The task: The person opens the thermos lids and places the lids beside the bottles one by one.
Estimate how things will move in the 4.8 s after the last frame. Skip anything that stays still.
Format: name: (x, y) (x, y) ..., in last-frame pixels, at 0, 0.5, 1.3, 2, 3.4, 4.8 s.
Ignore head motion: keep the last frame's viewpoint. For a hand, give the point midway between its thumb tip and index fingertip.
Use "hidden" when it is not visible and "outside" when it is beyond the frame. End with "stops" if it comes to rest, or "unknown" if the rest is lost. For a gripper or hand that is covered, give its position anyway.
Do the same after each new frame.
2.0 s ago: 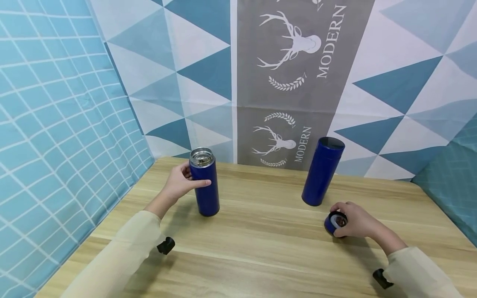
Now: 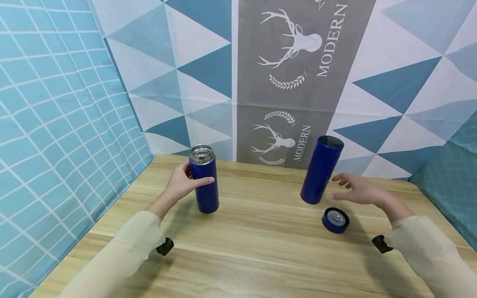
blue thermos bottle: (320, 174) (320, 174) (320, 174) (320, 174) (316, 179) (309, 187)
blue thermos lid: (330, 146) (330, 146) (330, 146) (330, 146) (323, 149) (316, 156)
left hand: (201, 169) (201, 169) (201, 169) (202, 170) (197, 179) (198, 212)
right hand: (329, 189) (330, 176) (332, 157) (326, 143) (315, 149) (308, 156)

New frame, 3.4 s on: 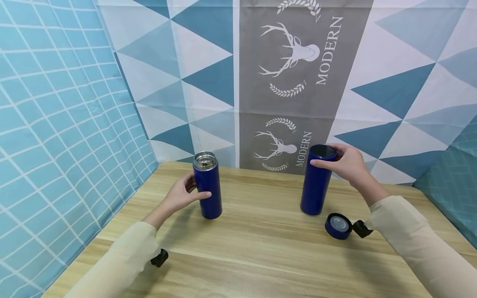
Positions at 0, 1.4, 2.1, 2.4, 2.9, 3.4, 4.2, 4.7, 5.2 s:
blue thermos bottle: (317, 183) (310, 191) (303, 198) (298, 202) (288, 207) (282, 212) (275, 221) (274, 224) (273, 225)
blue thermos lid: (323, 154) (316, 160) (310, 166) (305, 169) (295, 173) (287, 179) (280, 188) (279, 191) (278, 193)
left hand: (200, 184) (201, 216) (238, 213) (253, 209) (271, 202) (279, 205) (276, 218) (276, 224) (273, 226)
right hand: (315, 154) (308, 160) (300, 166) (296, 170) (285, 175) (278, 181) (270, 192) (268, 195) (267, 197)

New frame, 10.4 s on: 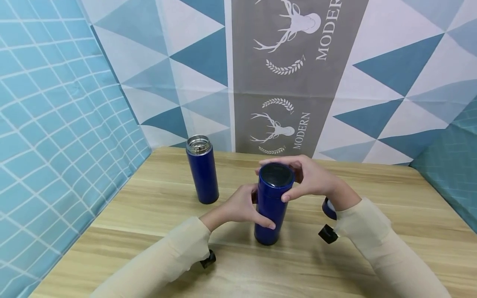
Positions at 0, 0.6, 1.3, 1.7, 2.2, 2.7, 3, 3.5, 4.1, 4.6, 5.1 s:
right hand: (267, 182) (272, 173) (270, 176) (271, 177) (271, 177) (271, 178) (272, 178) (272, 179) (273, 171) (271, 177) (272, 179)

